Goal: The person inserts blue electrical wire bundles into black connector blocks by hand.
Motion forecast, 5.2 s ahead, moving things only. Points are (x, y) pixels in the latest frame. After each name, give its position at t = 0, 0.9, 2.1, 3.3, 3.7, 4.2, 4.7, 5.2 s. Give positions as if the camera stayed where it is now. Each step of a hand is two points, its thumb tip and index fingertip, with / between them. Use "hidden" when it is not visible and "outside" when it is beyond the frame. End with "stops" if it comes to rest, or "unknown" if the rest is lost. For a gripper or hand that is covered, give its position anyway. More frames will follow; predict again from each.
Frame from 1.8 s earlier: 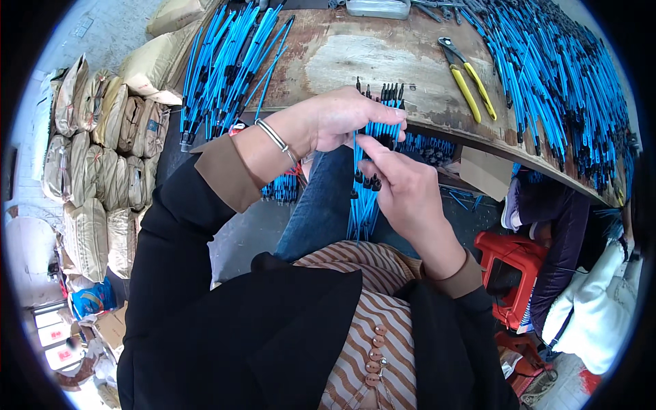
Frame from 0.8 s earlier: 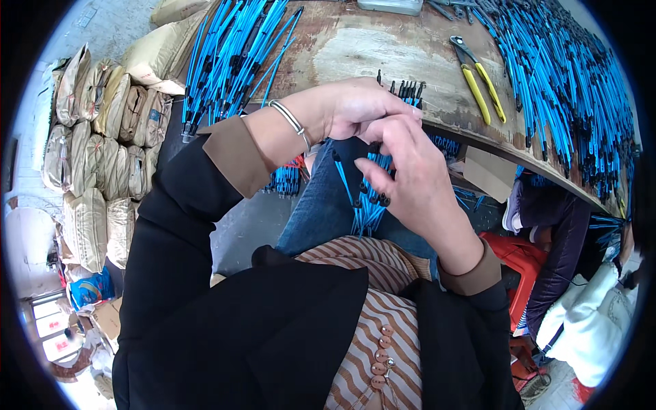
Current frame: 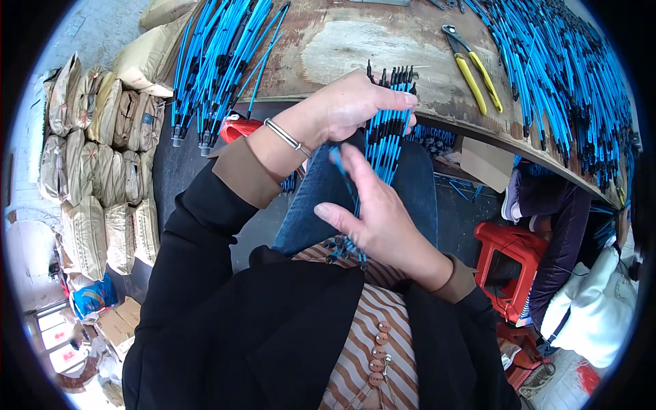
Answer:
bundle of blue rods with black ends: (384, 149) (384, 141) (385, 156) (396, 148) (397, 152) (393, 153) (403, 144) (412, 152)
left hand: (415, 99)/(415, 107) (414, 101)/(413, 109) (419, 116)/(416, 119) (429, 116)/(432, 116) (390, 88)/(391, 84) (399, 100)/(387, 95) outside outside
right hand: (329, 198)/(343, 150) (385, 143)/(387, 121) (367, 198)/(381, 168) (386, 138)/(392, 124) (385, 149)/(384, 136) (388, 150)/(385, 140) (394, 142)/(390, 135) (408, 143)/(402, 134)

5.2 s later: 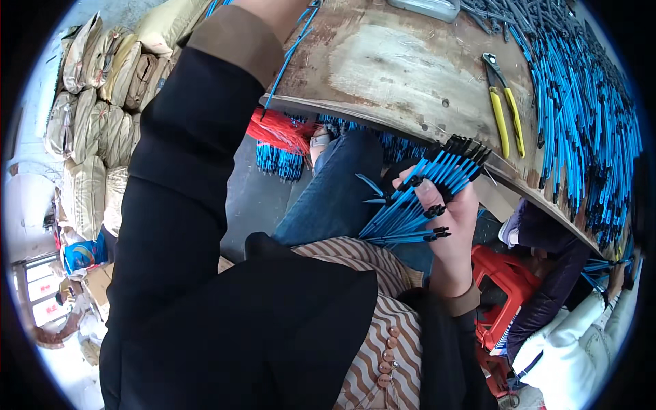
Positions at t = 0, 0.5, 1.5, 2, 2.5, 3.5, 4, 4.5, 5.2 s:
bundle of blue rods with black ends: (425, 192) (413, 207) (403, 195) (403, 194) (401, 194) (398, 192) stops
gray plastic connector hub: hidden (357, 98) (394, 120) (397, 114) (398, 126) (396, 126) (392, 123) (395, 116) (392, 124)
left hand: outside (353, 99)/(382, 73) (378, 111)/(407, 84) (382, 110)/(409, 85) (383, 120)/(403, 100) (396, 156)/(396, 106) (395, 155)/(389, 100) (388, 155)/(394, 96) (382, 154)/(393, 97)
right hand: (423, 183)/(419, 169) (401, 198)/(399, 183) (392, 188)/(396, 170) (393, 189)/(397, 173) unknown

